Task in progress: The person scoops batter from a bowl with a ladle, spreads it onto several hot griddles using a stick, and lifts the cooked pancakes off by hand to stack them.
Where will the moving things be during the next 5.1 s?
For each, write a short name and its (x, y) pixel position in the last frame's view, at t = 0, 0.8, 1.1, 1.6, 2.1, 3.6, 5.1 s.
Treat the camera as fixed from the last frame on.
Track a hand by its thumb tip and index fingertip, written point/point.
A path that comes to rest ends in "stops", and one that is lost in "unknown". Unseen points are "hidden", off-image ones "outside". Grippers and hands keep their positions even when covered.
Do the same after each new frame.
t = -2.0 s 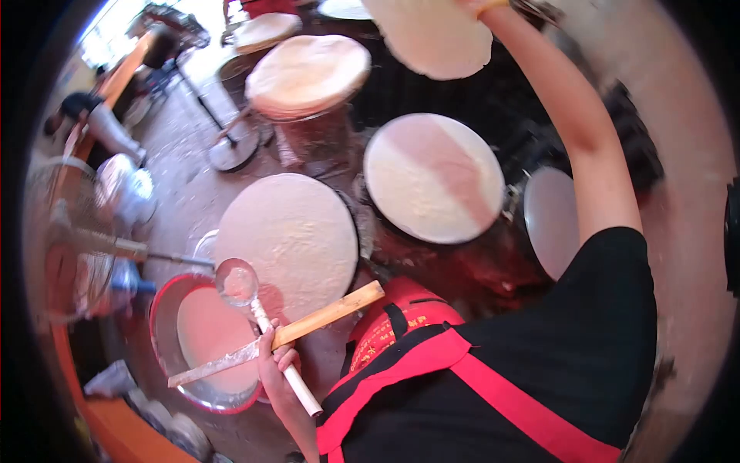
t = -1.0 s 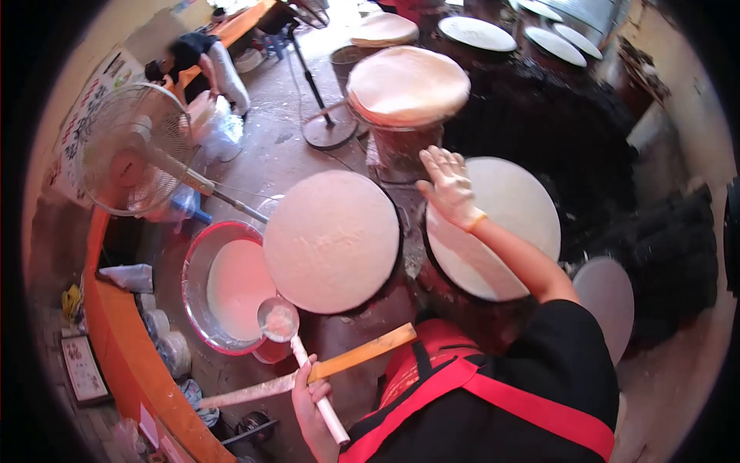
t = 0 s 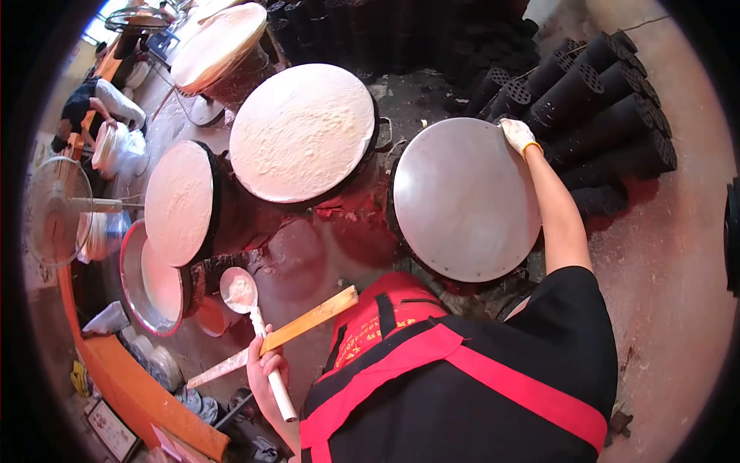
metal ladle with white handle: (258, 324) (251, 336) (216, 344) (186, 338) (136, 331) (74, 336) (527, 251)
flat wooden spreading stick: (273, 339) (266, 346) (230, 358) (194, 347) (128, 294) (78, 289) (508, 310)
left hand: (254, 337)/(264, 327) (248, 345)/(257, 336) (216, 354)/(223, 345) (186, 343)/(192, 337) (134, 333)/(139, 327) (71, 332)/(78, 335) (517, 267)/(514, 258)
right hand: (502, 119)/(503, 124) (358, 193)/(362, 196) (447, 107)/(460, 101) (206, 311)/(205, 284) (138, 302)/(137, 294) (117, 295)/(101, 290) (484, 338)/(500, 326)

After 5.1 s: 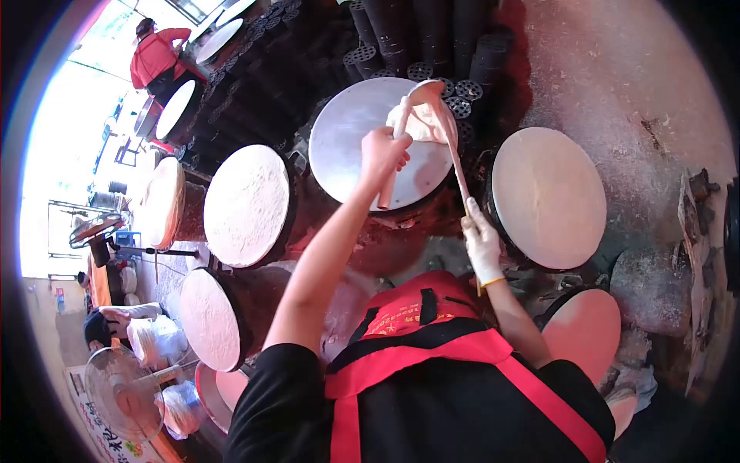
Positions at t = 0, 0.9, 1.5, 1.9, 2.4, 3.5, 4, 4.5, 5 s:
metal ladle with white handle: (401, 125) (292, 238) (279, 267) (294, 267) (328, 273) (344, 302) (326, 273) (272, 341) (279, 342)
flat wooden spreading stick: (460, 179) (407, 141) (402, 170) (391, 159) (393, 161) (390, 145) (401, 196) (296, 181) (364, 215)
left hand: (405, 140)/(403, 139) (315, 262)/(310, 264) (296, 283)/(297, 289) (315, 280)/(315, 282) (351, 279)/(353, 279) (366, 305)/(367, 302) (343, 293)/(346, 289) (288, 356)/(290, 352) (293, 356)/(296, 351)
right hand: (465, 217)/(471, 198) (395, 154)/(399, 148) (399, 190)/(409, 177) (403, 179)/(406, 165) (426, 174)/(416, 167) (442, 146)/(432, 148) (451, 231)/(446, 219) (298, 192)/(298, 187) (361, 232)/(370, 218)

